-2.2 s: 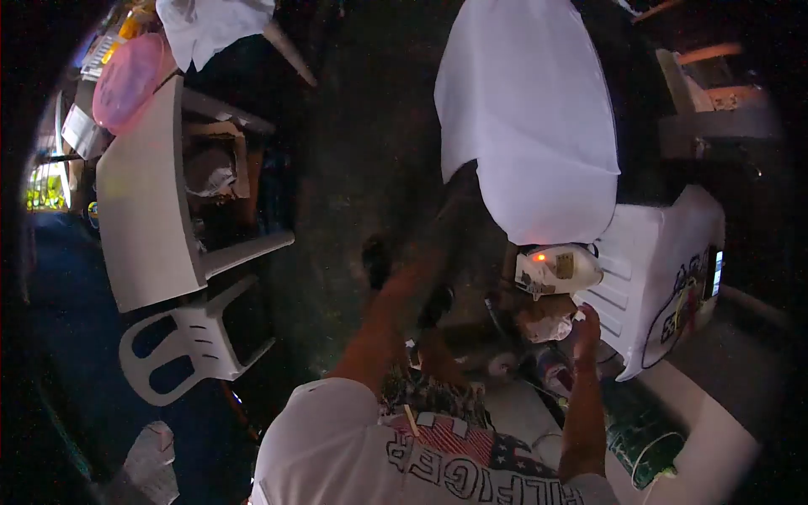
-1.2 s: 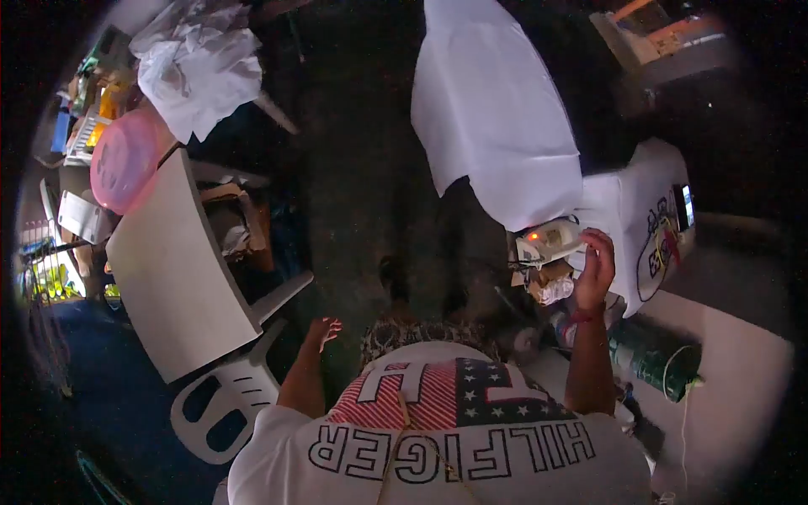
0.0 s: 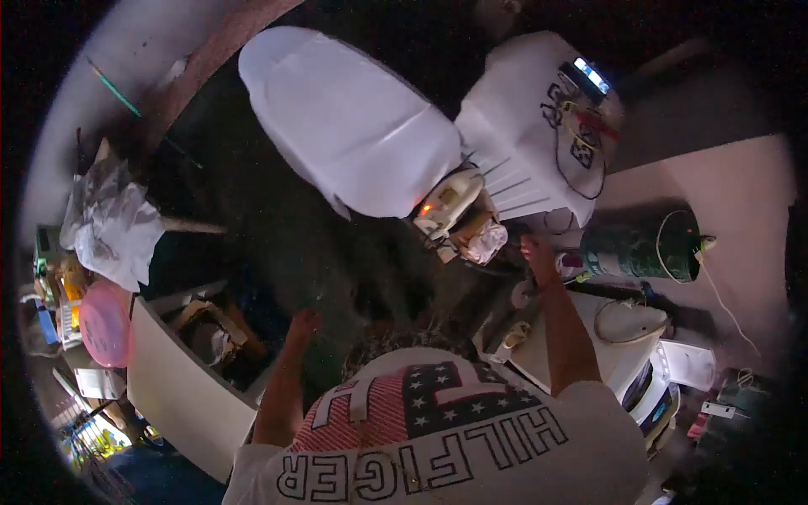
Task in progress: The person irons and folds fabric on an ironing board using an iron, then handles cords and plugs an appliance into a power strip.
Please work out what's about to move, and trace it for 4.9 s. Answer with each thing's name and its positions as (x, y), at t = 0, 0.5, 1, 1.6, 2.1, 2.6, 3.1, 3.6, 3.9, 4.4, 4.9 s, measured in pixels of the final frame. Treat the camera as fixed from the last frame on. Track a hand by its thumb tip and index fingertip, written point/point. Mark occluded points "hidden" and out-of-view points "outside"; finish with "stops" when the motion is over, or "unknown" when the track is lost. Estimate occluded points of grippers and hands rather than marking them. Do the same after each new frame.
left hand: (318, 316)/(318, 315) (367, 333)/(362, 330) (398, 330)/(392, 327) (389, 329)/(384, 324) (362, 344)/(358, 342) (354, 347)/(350, 343) (368, 339)/(363, 335) (416, 301)/(416, 296) (476, 270)/(478, 247) (438, 271)/(433, 265) (427, 277)/(421, 267)
right hand: (522, 242)/(521, 239) (490, 218)/(484, 214) (503, 213)/(499, 212) (476, 220)/(470, 217) (494, 202)/(490, 200) (505, 206)/(504, 203) (491, 218)/(490, 210) (518, 232)/(515, 225) (516, 232)/(511, 227) (502, 205)/(497, 200) (493, 209)/(485, 205)

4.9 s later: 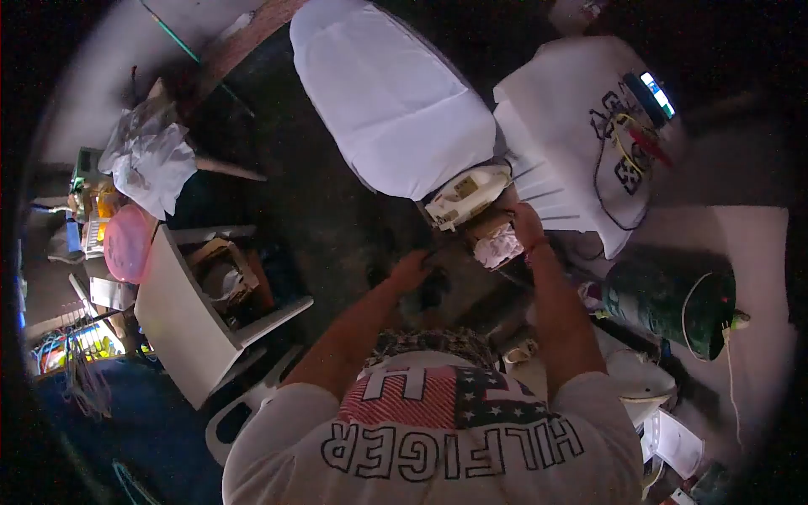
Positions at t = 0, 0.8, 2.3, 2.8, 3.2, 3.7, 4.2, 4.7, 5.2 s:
black power strip with cord: hidden hidden hidden hidden (268, 367) (236, 357) (226, 386) (251, 354) (222, 276)
left hand: (430, 268)/(427, 256) (453, 288)/(463, 270) (359, 390)/(362, 379) (305, 409)/(303, 401) (262, 415)/(262, 409) (234, 434)/(234, 432) (236, 446)/(232, 442) (232, 457)/(228, 454) (213, 414)/(208, 407)
right hand: (514, 214)/(507, 207) (530, 240)/(524, 223) (459, 380)/(466, 375) (438, 357)/(442, 345) (415, 306)/(417, 301) (377, 292)/(377, 286) (302, 337)/(304, 335) (272, 315)/(267, 328) (260, 240)/(252, 242)

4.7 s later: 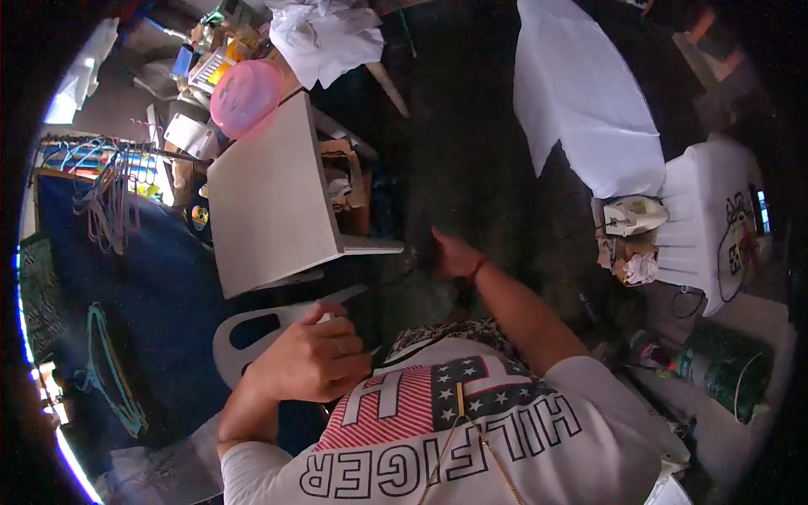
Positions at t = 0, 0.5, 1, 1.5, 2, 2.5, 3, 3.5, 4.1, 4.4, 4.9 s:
black power strip with cord: (425, 250) (546, 135) (762, 295) (670, 314) (664, 295) (624, 246) (551, 181) (597, 141) (652, 162) (669, 199) (659, 124)
left hand: (357, 373)/(360, 367) (334, 301)/(333, 289) (405, 132)/(396, 129) (518, 293)/(527, 287) (599, 317)/(593, 311) (562, 271)/(557, 259) (485, 232)/(483, 224) (553, 161)/(558, 159) (591, 113)/(591, 121) (594, 74)/(597, 79) (666, 98)/(680, 119)
right hand: (434, 227)/(414, 239) (568, 137)/(540, 134) (765, 309)/(754, 253) (654, 337)/(681, 322) (668, 319)/(664, 300) (619, 264)/(619, 253) (547, 208)/(563, 202) (604, 160)/(604, 162) (657, 174)/(651, 173) (676, 206)/(664, 209) (661, 135)/(650, 161)

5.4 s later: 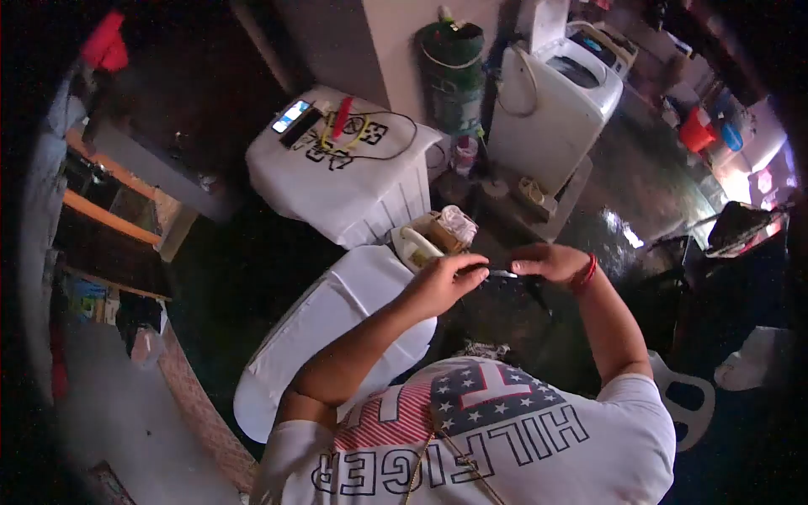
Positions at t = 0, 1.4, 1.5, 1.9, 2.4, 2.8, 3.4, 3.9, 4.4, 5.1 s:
black power strip with cord: (497, 271) (438, 376) (435, 388) (467, 439) (523, 454) (504, 433) (368, 440) (316, 441) (424, 454) (405, 428)
left hand: (483, 274)/(483, 266) (424, 349)/(428, 354) (425, 363)/(428, 367) (485, 413)/(480, 420) (541, 417)/(533, 424) (504, 397)/(506, 395) (342, 436)/(350, 427) (296, 446)/(305, 438) (384, 414)/(391, 415) (361, 380)/(366, 375)
right hand: (513, 268)/(511, 260) (500, 408)/(480, 412) (486, 429)/(472, 426) (467, 489)/(461, 479) outside/(499, 501) (519, 491)/(513, 482) (531, 415)/(534, 412) (528, 422)/(529, 420) (581, 438)/(580, 434) (600, 422)/(604, 414)

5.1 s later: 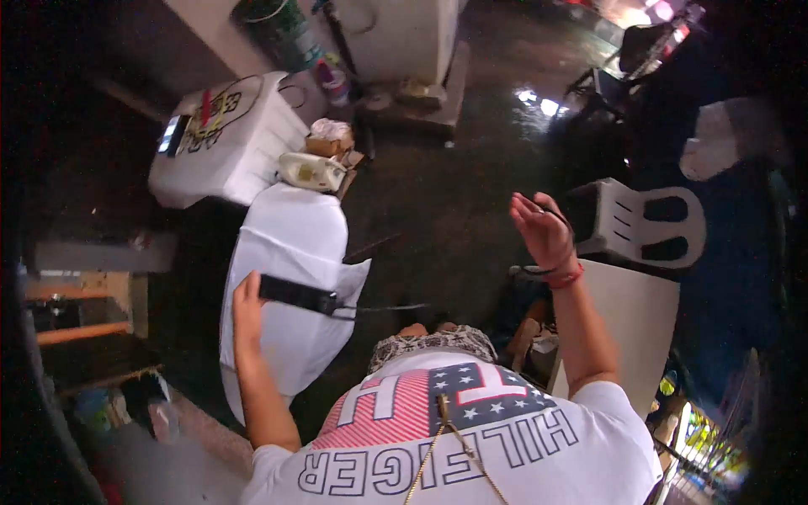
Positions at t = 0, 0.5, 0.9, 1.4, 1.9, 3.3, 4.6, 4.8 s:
black power strip with cord: (297, 294) (236, 322) (232, 359) (224, 388) (209, 408) (300, 286) (224, 290) (234, 288)
left hand: (252, 272)/(265, 273) (218, 339)/(194, 319) (212, 392)/(176, 371) (208, 409)/(166, 400) (173, 420)/(170, 412) (242, 286)/(255, 296) (182, 295)/(191, 295) (186, 290)/(194, 292)
right hand: (538, 211)/(536, 199) (548, 162)/(541, 162) (573, 136)/(562, 133) (556, 123)/(544, 123) (526, 131)/(526, 138) (470, 97)/(463, 107) (271, 160)/(277, 151) (283, 162)/(288, 158)

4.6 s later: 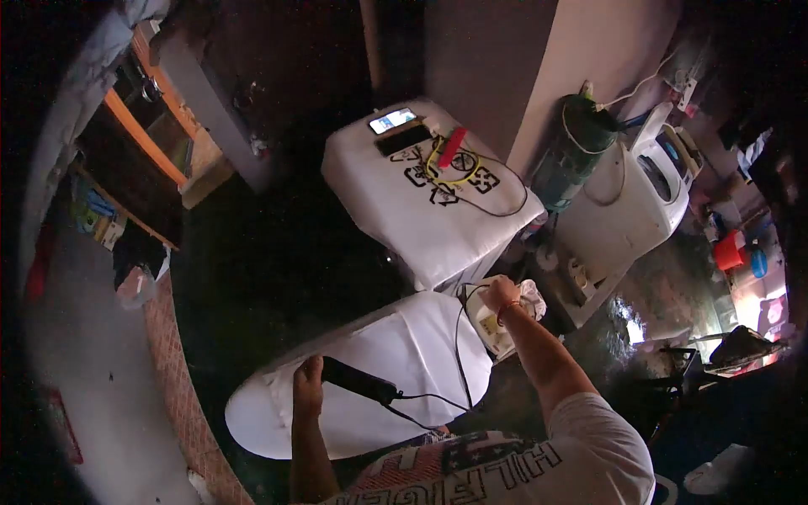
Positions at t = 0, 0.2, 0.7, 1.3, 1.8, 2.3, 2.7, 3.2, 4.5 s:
black power strip with cord: (357, 381) (361, 377) (359, 377) (369, 381) (476, 395) (603, 433) (629, 441) (615, 427) (618, 472)
left hand: (316, 359)/(318, 357) (322, 354)/(322, 351) (323, 354)/(326, 355) (339, 367)/(330, 357) (467, 380)/(456, 377) (626, 416)/(607, 413) (624, 447)/(626, 417) (597, 433)/(597, 413) (610, 466)/(610, 460)
right hand: (484, 293)/(492, 287) (483, 294)/(487, 291) (483, 292)/(484, 291) (489, 319)/(491, 305) (594, 421)/(591, 415) (603, 459)/(604, 447) (618, 473)/(616, 472) (634, 462)/(626, 464) (650, 458)/(643, 463)

